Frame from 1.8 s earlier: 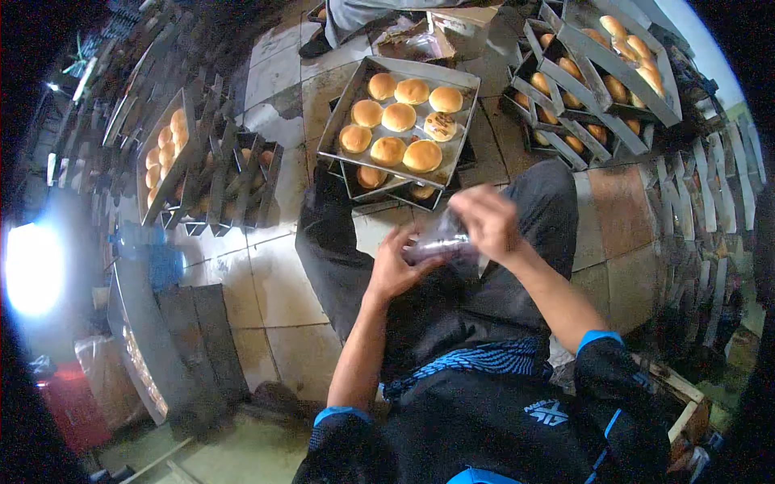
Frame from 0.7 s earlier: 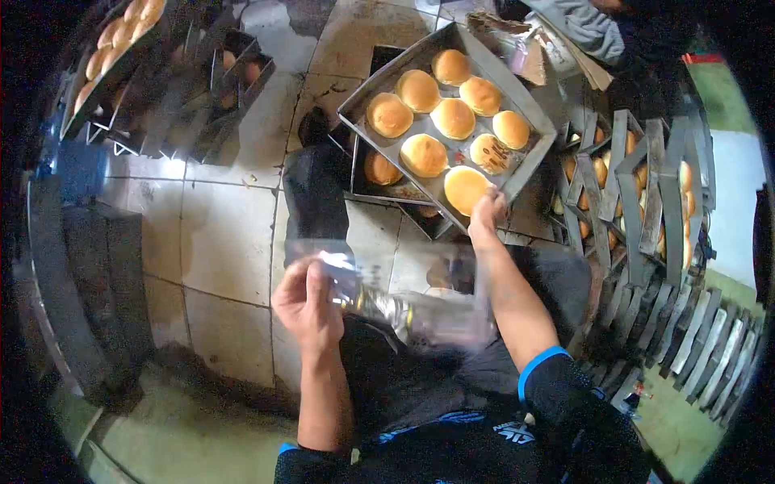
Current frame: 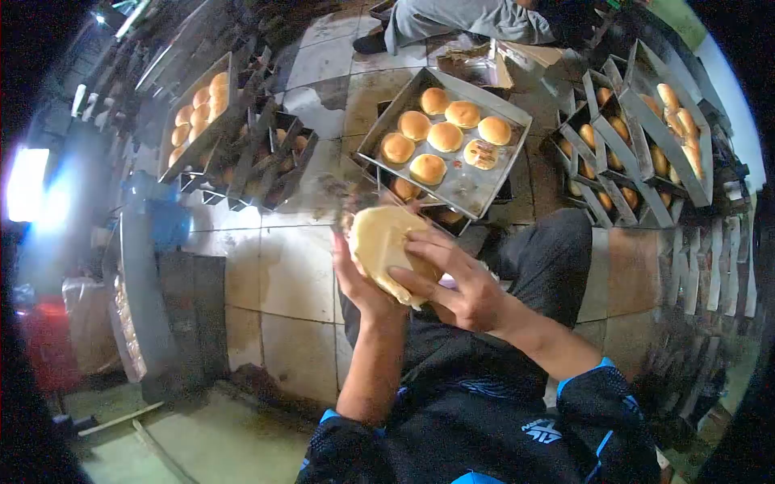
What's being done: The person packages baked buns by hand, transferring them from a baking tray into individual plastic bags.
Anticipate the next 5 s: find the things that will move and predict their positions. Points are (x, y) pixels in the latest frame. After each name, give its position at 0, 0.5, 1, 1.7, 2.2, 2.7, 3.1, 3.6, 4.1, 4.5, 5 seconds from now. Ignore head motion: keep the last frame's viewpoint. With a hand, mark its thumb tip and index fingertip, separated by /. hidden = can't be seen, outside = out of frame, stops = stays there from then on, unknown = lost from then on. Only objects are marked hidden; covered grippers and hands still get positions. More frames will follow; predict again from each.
round golden bun: (390, 248) (353, 258) (387, 221) (392, 277) (365, 251) (386, 303) (403, 240) (471, 181) stops
clear printed plastic bag: (381, 242) (355, 256) (389, 227) (399, 279) (374, 262) (389, 304) (404, 243) (471, 181) stops
clear printed plastic bag: hidden hidden hidden hidden hidden hidden hidden hidden (460, 287) (465, 272) (366, 231)
left hand: (327, 237)/(386, 203) (331, 307)/(341, 216) (339, 234)/(366, 212) (345, 283)/(343, 280) (333, 261)/(331, 262) (345, 325)/(347, 327) (317, 248)/(323, 244) (444, 290)/(446, 279) (464, 300)/(449, 267) (470, 282)/(461, 263) (322, 231)/(327, 238)
right hand: (428, 291)/(397, 265) (410, 322)/(365, 299) (393, 318)/(389, 306) (403, 244)/(404, 235) (361, 240)/(369, 233) (412, 277)/(424, 290) (399, 232)/(408, 203) (468, 264)/(469, 258) (490, 263)/(486, 261) (480, 256)/(475, 250) (413, 172)/(410, 183)

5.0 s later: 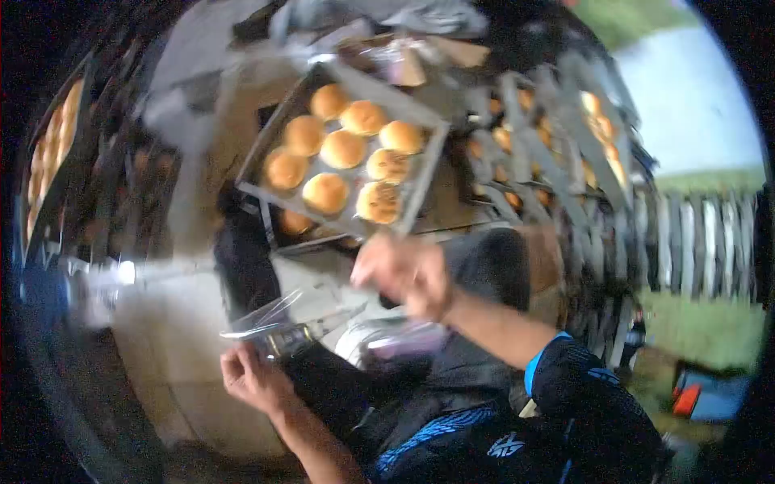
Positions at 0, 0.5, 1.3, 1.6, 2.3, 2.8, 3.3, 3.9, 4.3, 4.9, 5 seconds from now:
round golden bun: (325, 192) (322, 200) (340, 374) (290, 382) (382, 383) (296, 370) (316, 366) (328, 266) (331, 188) stops
clear printed plastic bag: (291, 327) (320, 362) (314, 333) (274, 345) (369, 363) (302, 365) (316, 362) (330, 269) (331, 188) stops
clear printed plastic bag: hidden hidden hidden hidden hidden hidden hidden hidden hidden (416, 328) (371, 313)
left hand: (234, 342)/(244, 349) (219, 332)/(231, 332) (380, 427)/(314, 363) (288, 462)/(287, 382) (351, 430)/(333, 379) (271, 423)/(267, 416) (296, 425)/(301, 426) (236, 396)/(237, 380) (400, 357)/(397, 352) (355, 324)/(361, 325) (308, 309)/(309, 304)
right hand: (381, 275)/(366, 279) (317, 209)/(314, 195) (414, 434)/(396, 446) (436, 460)/(420, 464) (427, 404)/(423, 393) (346, 387)/(347, 375) (355, 361)/(371, 373) (337, 264)/(342, 239) (406, 316)/(409, 314) (474, 318)/(470, 310) (455, 316)/(447, 305)

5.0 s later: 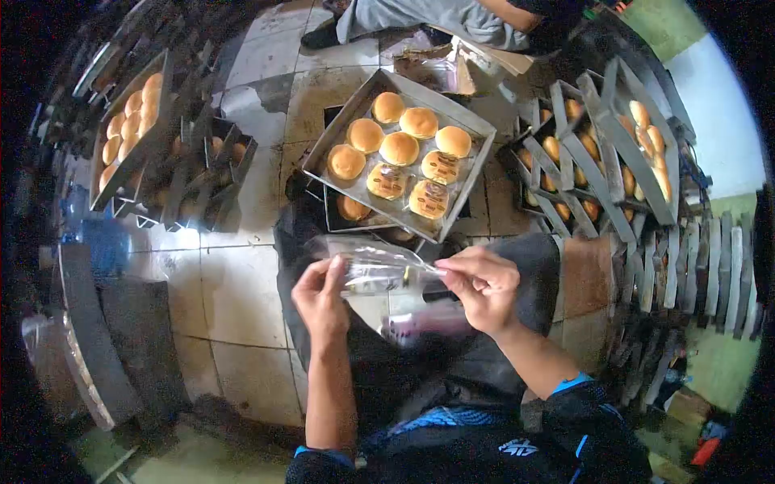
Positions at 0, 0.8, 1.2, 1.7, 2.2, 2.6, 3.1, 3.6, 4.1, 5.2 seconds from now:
round golden bun: (453, 142) (458, 153) (360, 304) (340, 303) (312, 287) (393, 317) (362, 352) (318, 323) (345, 335) (460, 144)
clear printed plastic bag: (381, 266) (349, 234) (350, 287) (345, 285) (316, 289) (391, 309) (379, 346) (332, 332) (347, 334) (460, 144)
left hand: (336, 261)/(338, 259) (297, 229)/(305, 233) (291, 309)/(308, 250) (328, 347)/(330, 289) (269, 308)/(304, 266) (348, 328)/(350, 299) (301, 366)/(297, 362) (289, 354)/(287, 350) (313, 377)/(315, 381) (420, 322)/(419, 315)
right hand: (446, 273)/(440, 263) (483, 149)/(468, 145) (406, 354)/(378, 331) (391, 386)/(355, 368) (421, 446)/(421, 440) (415, 306)/(416, 300) (387, 334)/(385, 314) (342, 329)/(347, 318) (371, 324)/(378, 336) (440, 276)/(439, 274)

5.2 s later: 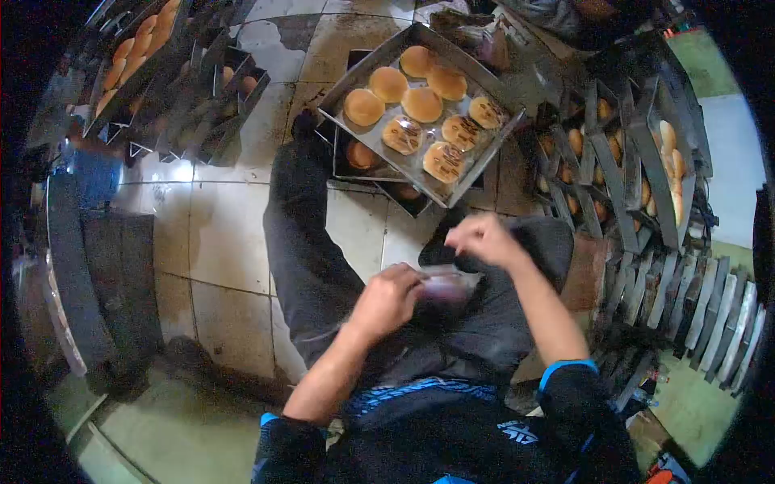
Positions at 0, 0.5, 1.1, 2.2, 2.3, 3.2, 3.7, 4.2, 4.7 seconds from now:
round golden bun: (421, 104) (421, 104) (425, 108) (424, 242) (430, 257) (311, 220) (298, 217) (371, 297) (333, 246)
clear printed plastic bag: hidden (440, 250) (365, 279) (372, 234) (367, 239) (315, 216) (302, 223) (364, 284) (338, 250)
left hand: (424, 288)/(424, 280) (434, 291)/(434, 270) (272, 209)/(285, 216) (319, 222)/(319, 217) (324, 235)/(324, 226) (273, 321)/(324, 240) (249, 264)/(305, 221) (312, 328)/(311, 318) (293, 271)/(290, 269)
right hand: (451, 242)/(450, 240) (520, 268)/(528, 266) (436, 97)/(441, 107) (456, 275)/(440, 230) (466, 301)/(449, 254) (406, 393)/(384, 370) (444, 422)/(440, 411) (426, 308)/(428, 291) (325, 253)/(332, 243)

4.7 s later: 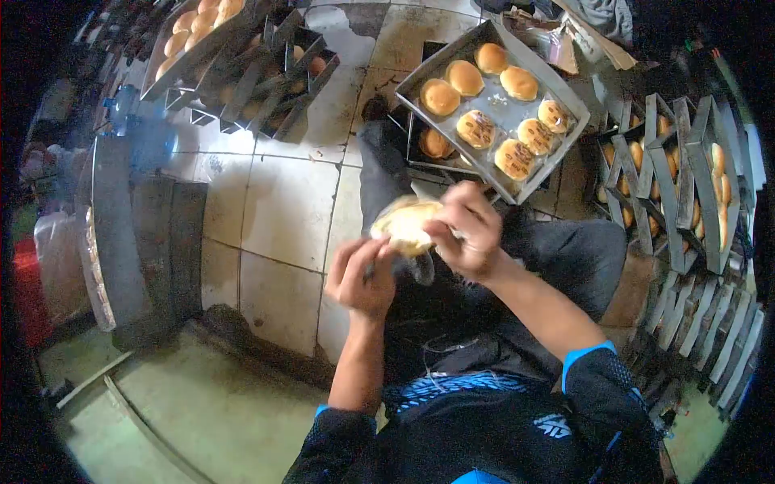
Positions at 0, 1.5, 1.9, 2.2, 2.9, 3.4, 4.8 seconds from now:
round golden bun: (408, 226) (503, 107) stops
round golden bun: (518, 82) (518, 82) (518, 82) (518, 82) (518, 82) (520, 85) (481, 268)
clear printed plastic bag: (409, 232) (503, 107) stops
clear printed plastic bag: hidden hidden hidden (507, 283) (511, 236) (438, 204) (477, 259)
left hand: (383, 241)/(378, 239) (494, 284)/(493, 279) (492, 294)/(486, 283) (509, 287)/(499, 283) (450, 199)/(456, 201) (370, 171)/(365, 173) (444, 339)/(460, 229)
right hand: (423, 225)/(429, 217) (512, 294)/(512, 282) (520, 301)/(523, 282) (520, 292)/(522, 281) (584, 237)/(585, 231) (532, 74)/(535, 83) (517, 345)/(508, 331)

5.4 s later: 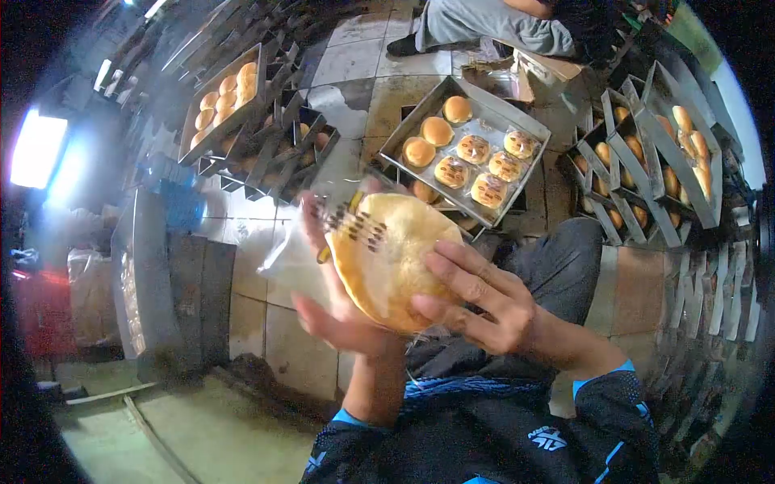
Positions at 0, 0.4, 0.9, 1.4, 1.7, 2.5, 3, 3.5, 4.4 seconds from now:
round golden bun: (394, 260) (366, 214) (370, 225) (409, 264) (377, 246) (377, 287) (471, 163) (490, 120) (490, 120)
clear printed plastic bag: (369, 248) (369, 226) (371, 234) (412, 268) (384, 255) (382, 290) (472, 164) (490, 120) (490, 120)
clear printed plastic bag: hidden hidden hidden hidden hidden hidden hidden (480, 268) (389, 178)
left hand: (288, 295)/(322, 195) (324, 221)/(358, 193) (334, 224)/(371, 205) (355, 255)/(362, 256) (341, 262)/(340, 257) (334, 297)/(341, 306) (347, 241)/(352, 243) (471, 272)/(471, 265) (350, 188)/(359, 192)
right hand: (446, 308)/(419, 293) (438, 335)/(422, 322) (434, 273)/(436, 259) (438, 234)/(436, 232) (405, 236)/(410, 236) (420, 257)/(428, 254) (468, 146)/(477, 150) (484, 276)/(485, 265) (420, 162)/(416, 155)

